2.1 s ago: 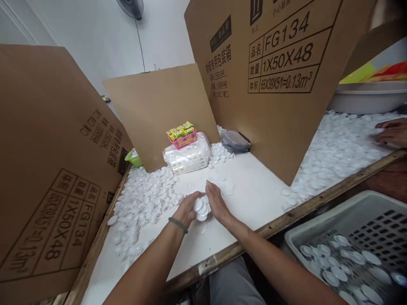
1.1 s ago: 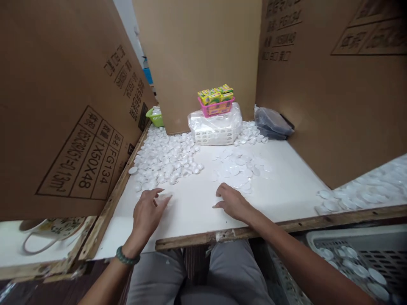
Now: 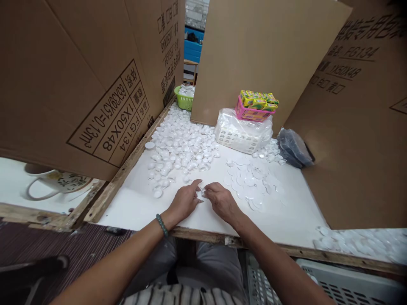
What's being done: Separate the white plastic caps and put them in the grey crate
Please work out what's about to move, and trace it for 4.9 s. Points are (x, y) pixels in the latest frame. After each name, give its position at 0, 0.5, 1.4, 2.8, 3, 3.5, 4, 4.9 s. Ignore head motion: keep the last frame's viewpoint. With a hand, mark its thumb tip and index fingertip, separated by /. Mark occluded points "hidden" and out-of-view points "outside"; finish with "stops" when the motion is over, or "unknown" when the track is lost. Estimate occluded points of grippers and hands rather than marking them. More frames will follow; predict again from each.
white plastic cap: (201, 192) (200, 195) (208, 202) (203, 216) stops
white plastic cap: hidden hidden hidden hidden (207, 186) (206, 179) (204, 187) (204, 195)
left hand: (199, 201)/(203, 182) (200, 201)/(202, 184) (211, 201)/(202, 197) (187, 184)/(186, 178) (191, 183)/(192, 180) (208, 181)/(206, 176) (203, 191)/(206, 177) (209, 192)/(198, 189)
right hand: (208, 195)/(204, 198) (206, 197)/(201, 200) (210, 203)/(205, 196) (222, 184)/(216, 185) (214, 184)/(207, 180) (211, 181)/(207, 183) (213, 189)/(206, 193) (202, 198)/(202, 190)

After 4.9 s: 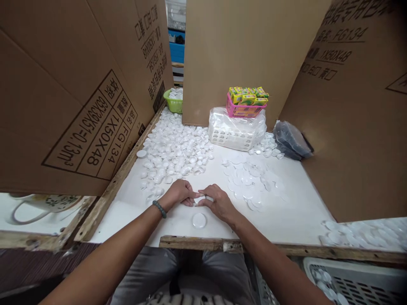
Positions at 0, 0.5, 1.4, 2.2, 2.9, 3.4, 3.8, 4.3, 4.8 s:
white plastic cap: (199, 199) (197, 206) (199, 210) stops
white plastic cap: hidden hidden (201, 186) (199, 190) (193, 189) (195, 187) (206, 189) (199, 192) (199, 188)
left hand: (203, 196)/(193, 194) (202, 201)/(193, 197) (199, 192)/(196, 182) (197, 195)/(197, 184) (195, 193)/(195, 179) (197, 188)/(194, 185) (204, 187)/(199, 187) (203, 191)/(196, 184) (202, 194)/(196, 186)
right hand: (197, 203)/(197, 194) (196, 210)/(197, 205) (213, 179)/(209, 184) (206, 189)/(202, 188) (200, 193)/(196, 194) (202, 189)/(197, 180) (206, 186)/(202, 182) (202, 192)/(198, 188) (198, 194)/(198, 188)

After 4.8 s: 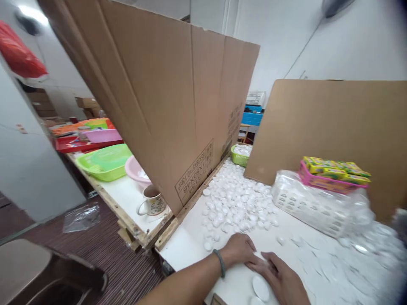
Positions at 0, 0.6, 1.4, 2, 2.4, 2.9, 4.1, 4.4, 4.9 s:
white plastic cap: (261, 258) (258, 259) (240, 280) stops
white plastic cap: hidden hidden hidden hidden hidden (266, 261) (253, 252) (261, 253) (256, 258)
left hand: (264, 269)/(256, 253) (265, 266)/(257, 255) (249, 240)/(246, 245) (255, 244)/(255, 245) (259, 252)/(260, 252) (264, 263)/(260, 244) (258, 261)/(257, 236) (260, 258)/(258, 244) (260, 257)/(250, 246)
right hand: (259, 266)/(258, 258) (258, 269)/(256, 258) (282, 233)/(277, 227) (268, 260)/(266, 260) (306, 262)/(298, 263) (281, 253)/(274, 247) (264, 263)/(250, 242) (266, 254)/(263, 243) (257, 262)/(255, 251)

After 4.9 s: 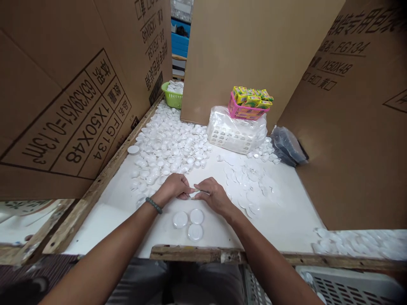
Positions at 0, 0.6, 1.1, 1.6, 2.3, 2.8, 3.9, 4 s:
white plastic cap: (194, 193) (196, 196) (195, 200) (195, 205) stops
white plastic cap: hidden hidden hidden (209, 184) (191, 188) stops
left hand: (197, 192)/(188, 187) (200, 196)/(191, 190) (199, 200)/(198, 194) (197, 196)/(194, 182) (192, 195)/(192, 179) stops
right hand: (195, 197)/(193, 189) (194, 201)/(195, 193) (214, 187)/(214, 184) (214, 178)/(210, 175) (203, 171)/(202, 166) (199, 185)/(192, 180) (198, 191)/(189, 187) (198, 191)/(188, 186)

